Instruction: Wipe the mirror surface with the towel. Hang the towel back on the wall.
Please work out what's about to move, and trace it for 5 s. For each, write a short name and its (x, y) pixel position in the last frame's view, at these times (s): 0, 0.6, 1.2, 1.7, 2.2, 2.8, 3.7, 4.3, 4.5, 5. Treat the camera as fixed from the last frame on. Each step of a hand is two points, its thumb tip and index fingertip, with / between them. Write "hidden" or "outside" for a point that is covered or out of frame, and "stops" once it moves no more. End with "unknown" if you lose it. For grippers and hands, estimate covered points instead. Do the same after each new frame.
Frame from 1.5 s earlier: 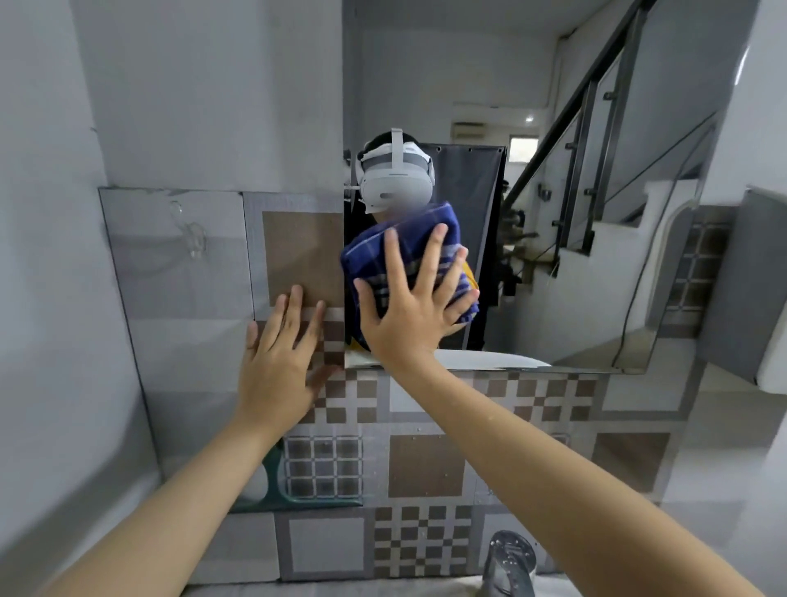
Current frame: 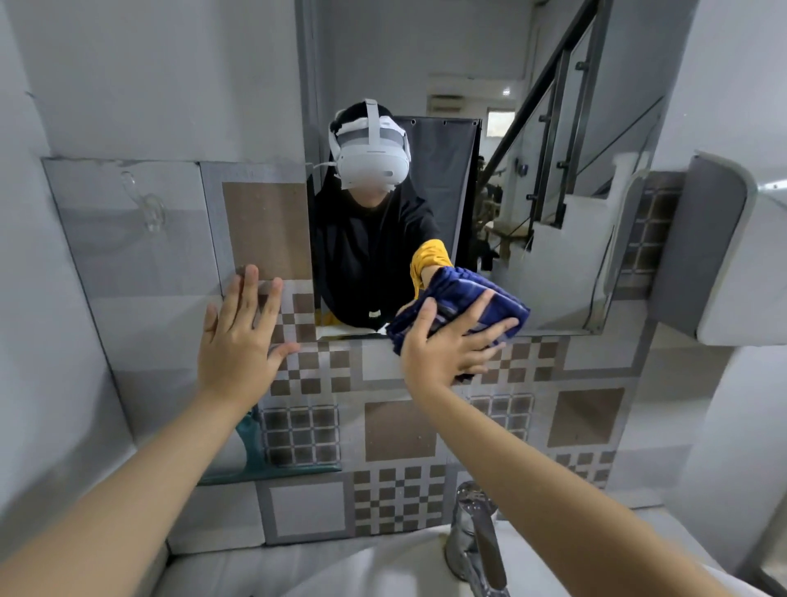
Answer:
blue plaid towel: (460, 314) (346, 329) (303, 359) (236, 393) (176, 296) (139, 226) (144, 246) (127, 232) (126, 222) (138, 257)
left hand: (295, 346)/(274, 282) (257, 342)/(242, 293) (274, 317)/(297, 313) (252, 337)/(259, 311) (73, 264)/(145, 234) (51, 170)/(84, 158) (118, 188)/(124, 176) (91, 158)/(98, 151) (87, 140)/(105, 136) (113, 187)/(136, 185)
right hand: (430, 300)/(485, 294) (309, 339)/(343, 300) (298, 390)/(303, 336) (252, 326)/(262, 338) (231, 224)/(202, 221) (136, 172)/(144, 151) (162, 186)/(134, 174) (153, 166)/(136, 159) (153, 143)/(130, 138) (138, 180)/(137, 176)

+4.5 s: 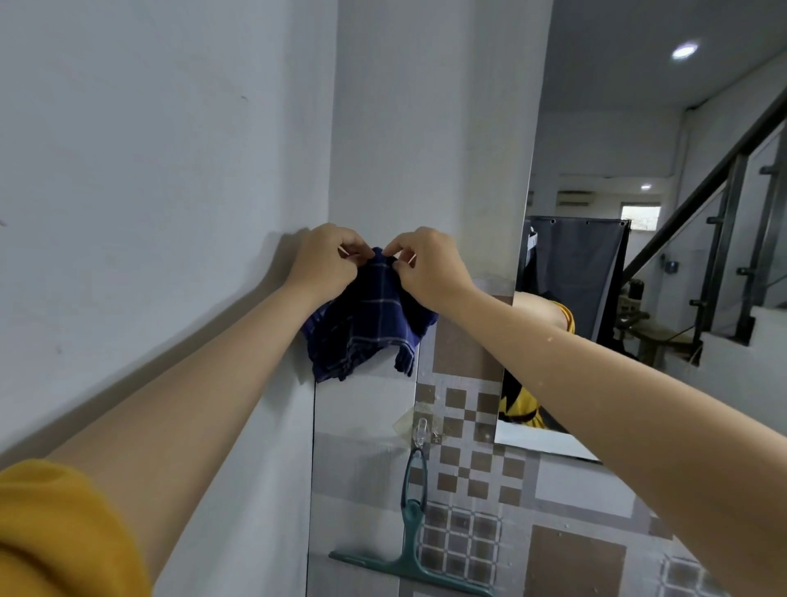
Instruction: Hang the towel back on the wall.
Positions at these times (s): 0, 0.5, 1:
blue plaid towel: (370, 316) (370, 344) (375, 342)
left hand: (362, 258)/(374, 256) (367, 290)/(381, 289) (357, 298)/(365, 274)
right hand: (402, 260)/(386, 256) (386, 286)/(381, 281) (395, 297)/(400, 277)

